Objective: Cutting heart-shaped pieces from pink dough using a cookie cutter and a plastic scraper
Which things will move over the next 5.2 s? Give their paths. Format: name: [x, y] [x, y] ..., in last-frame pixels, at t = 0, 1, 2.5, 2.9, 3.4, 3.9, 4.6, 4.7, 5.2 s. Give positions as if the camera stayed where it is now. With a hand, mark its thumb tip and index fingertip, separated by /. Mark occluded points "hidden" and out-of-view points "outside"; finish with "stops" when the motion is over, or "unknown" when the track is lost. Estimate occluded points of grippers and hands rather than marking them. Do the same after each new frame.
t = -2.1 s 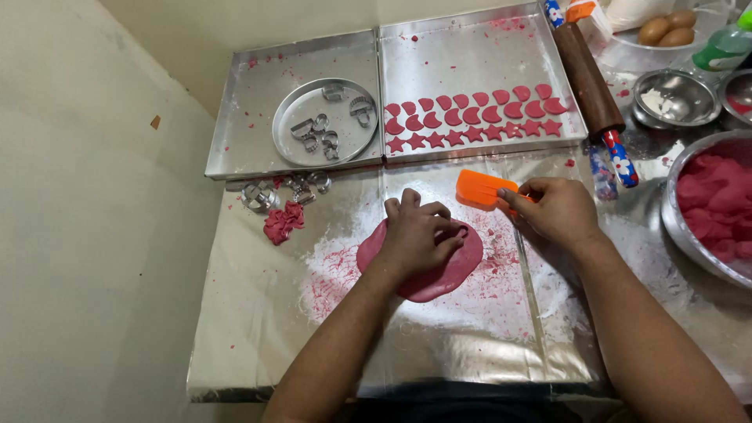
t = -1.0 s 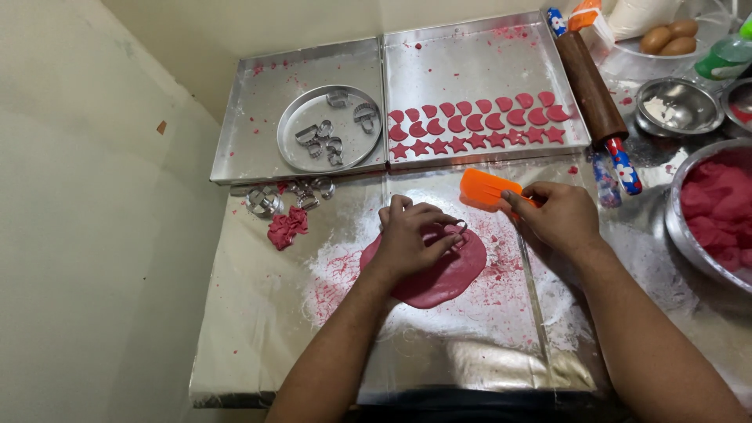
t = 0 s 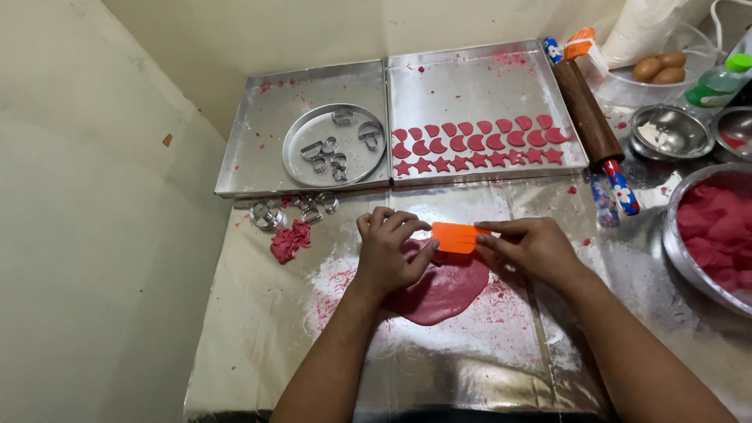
orange plastic scraper: [464, 239] [460, 235] [474, 214] [475, 213] [475, 214] [477, 211] [433, 250] [428, 256] [426, 257]
left hand: [434, 244]/[428, 231] [427, 268]/[429, 238] [447, 265]/[434, 258] [445, 266]/[433, 254] [447, 265]/[434, 253] [438, 256]/[429, 241] [401, 247]/[396, 234] [410, 248]/[404, 245] [415, 263]/[401, 266]
right hand: [481, 243]/[478, 225] [475, 240]/[471, 227] [488, 221]/[490, 207] [488, 221]/[489, 207] [489, 221]/[490, 207] [490, 219]/[492, 204] [453, 255]/[446, 244] [444, 261]/[438, 251] [440, 263]/[438, 255]

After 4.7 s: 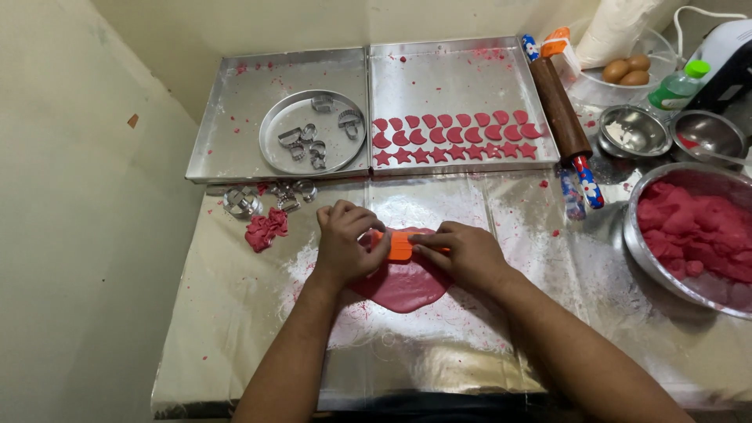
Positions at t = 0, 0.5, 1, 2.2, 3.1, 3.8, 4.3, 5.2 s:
orange plastic scraper: [405, 244] [403, 246] [443, 200] [443, 202] [442, 201] [431, 214] [394, 243] [401, 242]
heart-shaped cookie cutter: hidden hidden [388, 244] [389, 245] [390, 243] [364, 246] hidden hidden
left hand: [388, 236]/[381, 234] [392, 251]/[378, 254] [397, 256]/[390, 237] [396, 253]/[386, 247] [394, 253]/[388, 239] [372, 258]/[362, 248] [367, 234]/[353, 235] [427, 250]/[410, 189]
right hand: [420, 250]/[415, 240] [417, 251]/[415, 244] [457, 211]/[457, 197] [456, 212]/[456, 200] [456, 212]/[456, 199] [445, 221]/[443, 207] [412, 248]/[406, 236] [412, 260]/[419, 254]

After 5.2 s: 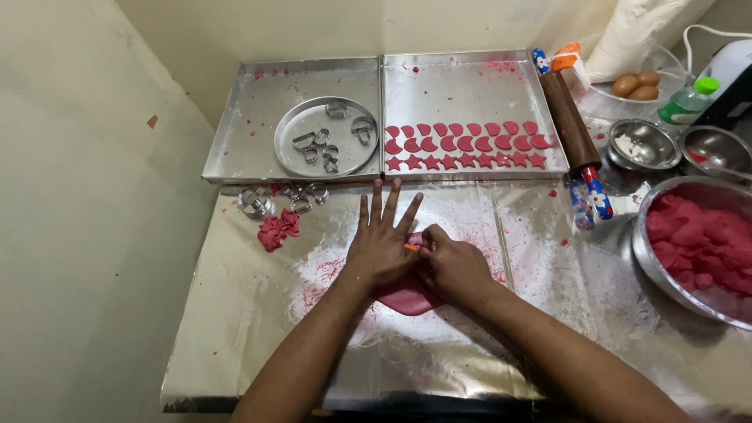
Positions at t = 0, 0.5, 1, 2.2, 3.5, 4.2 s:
orange plastic scraper: [410, 247] [449, 205] [447, 207] [448, 206] [438, 213] [432, 222]
heart-shaped cookie cutter: hidden [376, 251] [376, 253] [373, 247] [364, 269] [366, 271]
left hand: [436, 256]/[421, 195] [386, 260]/[371, 256] [387, 261]/[376, 252] [380, 270]/[381, 246] [372, 279]/[365, 262] [362, 285]/[371, 258]
right hand: [421, 265]/[427, 260] [464, 216]/[464, 203] [463, 217]/[461, 205] [464, 217]/[463, 204] [454, 223]/[454, 212] [448, 229]/[446, 218]

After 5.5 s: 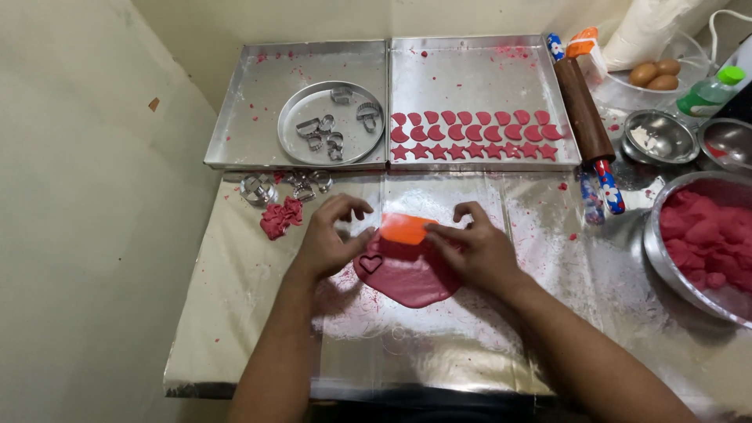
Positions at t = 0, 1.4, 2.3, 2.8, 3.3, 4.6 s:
orange plastic scraper: [415, 231] [464, 192] [466, 192] [477, 189] [504, 196] [508, 217]
heart-shaped cookie cutter: [370, 263] [371, 260] [393, 248] [452, 257] [458, 258] [460, 259]
left hand: [378, 236]/[371, 213] [375, 277]/[374, 259] [406, 265]/[406, 243] [465, 271]/[462, 254] [459, 271]/[451, 232] [461, 270]/[454, 254]
right hand: [432, 242]/[430, 228] [479, 205]/[479, 193] [480, 204]/[480, 190] [491, 200]/[493, 187] [522, 201]/[521, 189] [520, 222]/[525, 213]

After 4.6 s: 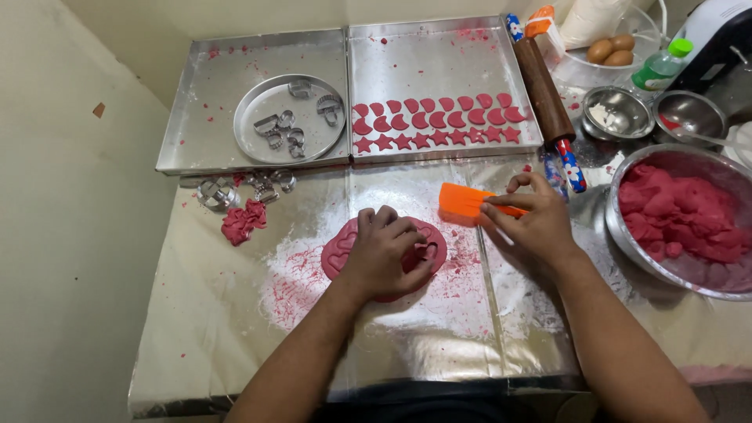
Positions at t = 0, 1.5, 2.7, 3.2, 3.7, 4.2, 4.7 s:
orange plastic scraper: [474, 203] [466, 203] [433, 237] [423, 249] [419, 250] [455, 201] [451, 206]
heart-shaped cookie cutter: [425, 250] [424, 249] [396, 258] stops
left hand: [428, 261]/[420, 245] [440, 270]/[425, 253] [407, 239]/[392, 226] [411, 263]/[400, 257] [404, 251]/[399, 245] [412, 264]/[396, 258] [411, 266]/[399, 258]
right hand: [485, 208]/[490, 199] [478, 207]/[482, 199] [445, 240]/[445, 230] [430, 255]/[431, 249] [432, 252]/[431, 244] [468, 207]/[471, 197] [465, 211]/[467, 202]

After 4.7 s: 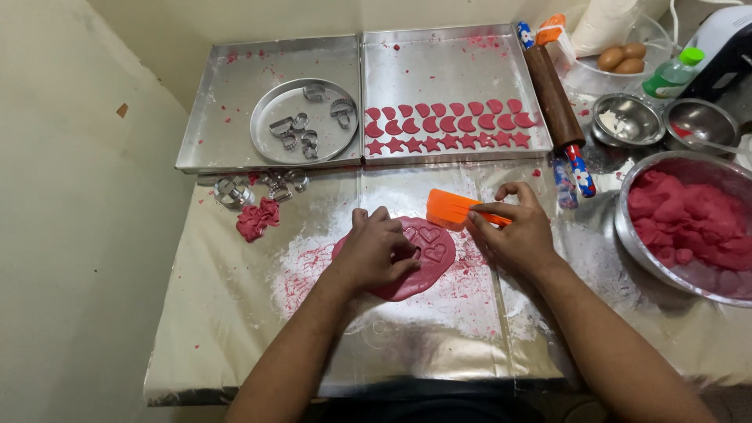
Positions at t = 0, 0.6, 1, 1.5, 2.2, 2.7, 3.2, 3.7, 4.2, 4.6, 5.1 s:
orange plastic scraper: [461, 209] [461, 209] [461, 208] [450, 216] [432, 250] [423, 244] [434, 226] [448, 211] stops
heart-shaped cookie cutter: [410, 254] [407, 254] [386, 245] [385, 251] hidden hidden [383, 251] stops
left hand: [420, 267]/[409, 258] [421, 269]/[414, 255] [393, 261]/[387, 242] [392, 266]/[387, 241] [449, 242]/[431, 193] [452, 260]/[437, 189] [398, 257]/[385, 236] [393, 264]/[385, 256] stops
right hand: [474, 214]/[477, 205] [474, 215]/[477, 207] [475, 214]/[477, 207] [464, 222]/[466, 214] [434, 265]/[428, 258] [429, 259]/[427, 260] [450, 234]/[450, 223] [463, 217]/[465, 208] stops

